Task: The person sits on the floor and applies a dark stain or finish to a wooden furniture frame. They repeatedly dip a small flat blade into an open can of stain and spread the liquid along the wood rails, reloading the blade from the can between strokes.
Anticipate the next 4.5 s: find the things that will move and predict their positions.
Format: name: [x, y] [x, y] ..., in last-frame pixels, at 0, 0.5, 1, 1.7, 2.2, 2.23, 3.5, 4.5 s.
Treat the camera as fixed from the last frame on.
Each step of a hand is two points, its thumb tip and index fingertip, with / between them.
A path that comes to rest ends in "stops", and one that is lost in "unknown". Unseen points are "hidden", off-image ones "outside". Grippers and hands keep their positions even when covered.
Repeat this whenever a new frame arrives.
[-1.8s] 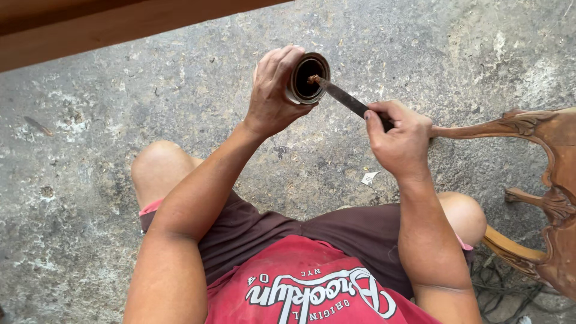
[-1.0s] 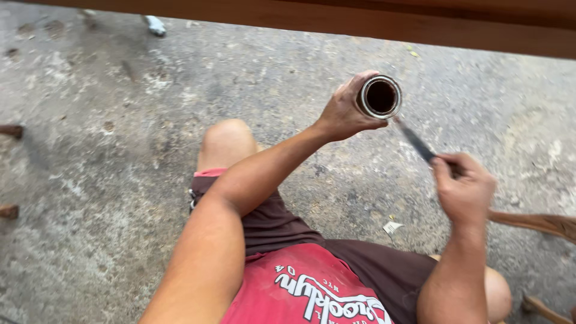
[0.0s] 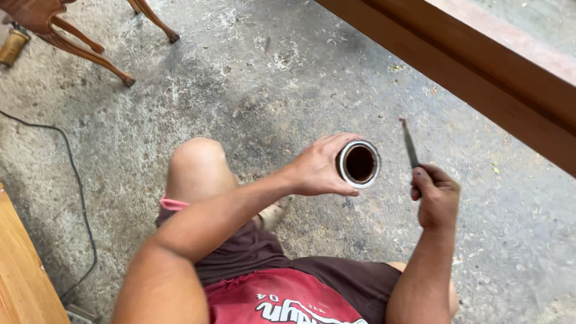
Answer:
open metal can of stain: [357, 164] [328, 121] [324, 95] [306, 73] [313, 77] stops
small flat metal blade: [411, 153] [422, 168] [340, 41] outside outside outside outside outside
left hand: [358, 188]/[364, 137] [324, 145]/[329, 101] [318, 115]/[335, 79] [308, 90]/[321, 60] [309, 94]/[321, 66] [309, 94]/[321, 65] [306, 97]/[318, 71] [307, 96]/[319, 70]
right hand: [420, 174]/[418, 169] [420, 183]/[423, 179] [341, 55]/[345, 51] outside outside outside outside outside

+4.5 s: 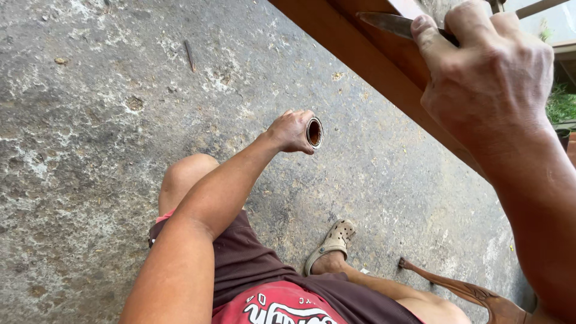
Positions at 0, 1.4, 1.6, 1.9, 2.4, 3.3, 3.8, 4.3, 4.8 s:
small flat metal blade: [402, 26] [418, 49] [419, 38] [414, 26] [409, 40] [420, 65] [364, 51] [370, 54] [362, 46]
right hand: [442, 39]/[436, 35] [451, 59]/[446, 49] [458, 55]/[446, 44] [459, 45]/[442, 35] [440, 50]/[438, 44] [446, 80]/[442, 66] [374, 83]/[375, 64] [380, 86]/[379, 70] [374, 75]/[369, 62]

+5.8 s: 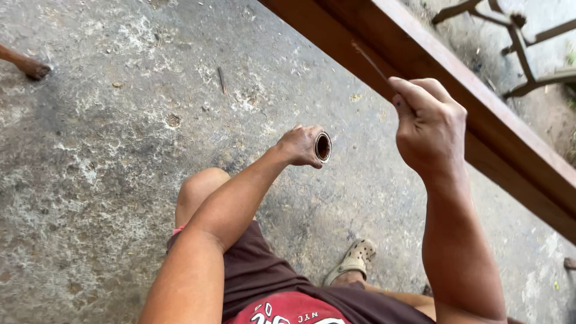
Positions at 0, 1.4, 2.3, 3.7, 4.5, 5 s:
small flat metal blade: [376, 68] [388, 34] [443, 7] [420, 26] [389, 6] [383, 10]
left hand: [326, 171]/[323, 132] [323, 170]/[319, 134] [329, 173]/[326, 137] [334, 174]/[330, 141] [331, 175]/[329, 139] [328, 175]/[329, 137]
right hand: [398, 94]/[394, 79] [407, 49]/[413, 46] [462, 29]/[450, 32] [465, 31]/[441, 27] [427, 17]/[410, 17] [417, 16]/[408, 19]

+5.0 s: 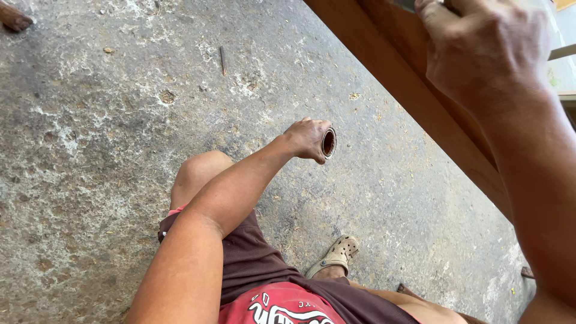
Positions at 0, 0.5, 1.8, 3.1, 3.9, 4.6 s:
open metal can of stain: [327, 142] [323, 140] [343, 145] [341, 126] [334, 115] [334, 130]
small flat metal blade: [409, 4] hidden hidden [363, 146] [356, 157] [344, 182]
left hand: [325, 168]/[329, 130] [326, 165]/[328, 128] [352, 168]/[363, 128] [347, 150]/[351, 117] [341, 140]/[335, 93] [338, 151]/[344, 104]
right hand: [443, 14]/[433, 16] [430, 28]/[428, 30] [351, 159]/[354, 163] [370, 164]/[369, 161] [371, 170]/[371, 164] [355, 201]/[372, 181]

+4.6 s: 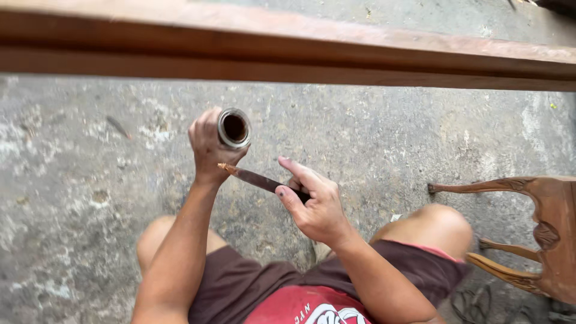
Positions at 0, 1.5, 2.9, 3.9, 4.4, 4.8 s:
open metal can of stain: [232, 129] [229, 142] [141, 130] [142, 114] [128, 120] [127, 121]
small flat metal blade: [261, 182] [410, 26] hidden outside outside outside
left hand: [255, 141]/[219, 101] [254, 146]/[219, 127] [172, 128]/[100, 120] [187, 110]/[100, 110] [173, 117]/[87, 117] [173, 121]/[88, 118]
right hand: [284, 190]/[286, 160] [415, 36]/[409, 59] outside outside outside outside

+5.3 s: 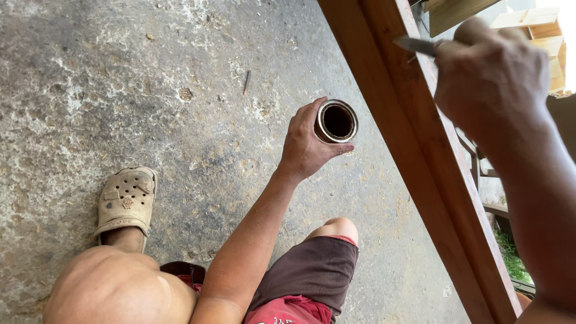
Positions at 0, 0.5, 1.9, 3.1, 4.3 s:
small flat metal blade: [426, 47] [419, 37] [432, 80] [423, 106] [419, 97]
right hand: [449, 51]/[446, 59] [451, 46]/[444, 47] [466, 101]/[458, 95] [447, 113]/[448, 113] [450, 111]/[442, 108]

